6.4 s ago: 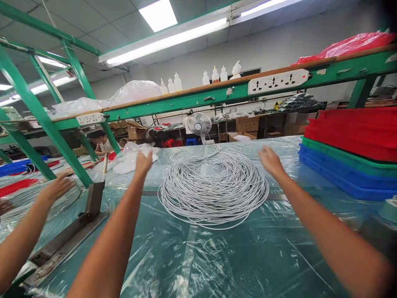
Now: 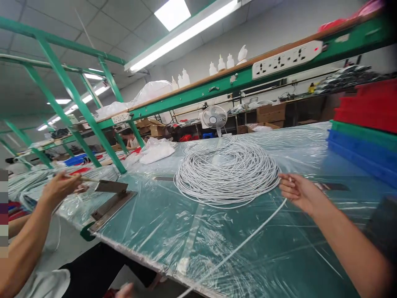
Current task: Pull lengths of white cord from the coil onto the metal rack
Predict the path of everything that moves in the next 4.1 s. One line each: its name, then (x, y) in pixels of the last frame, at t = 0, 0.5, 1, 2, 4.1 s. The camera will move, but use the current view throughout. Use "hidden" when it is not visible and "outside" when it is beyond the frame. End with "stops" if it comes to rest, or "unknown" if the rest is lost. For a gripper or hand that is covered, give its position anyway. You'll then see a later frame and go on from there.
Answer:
white cord length: hidden (261, 236) (221, 141) (233, 133) hidden

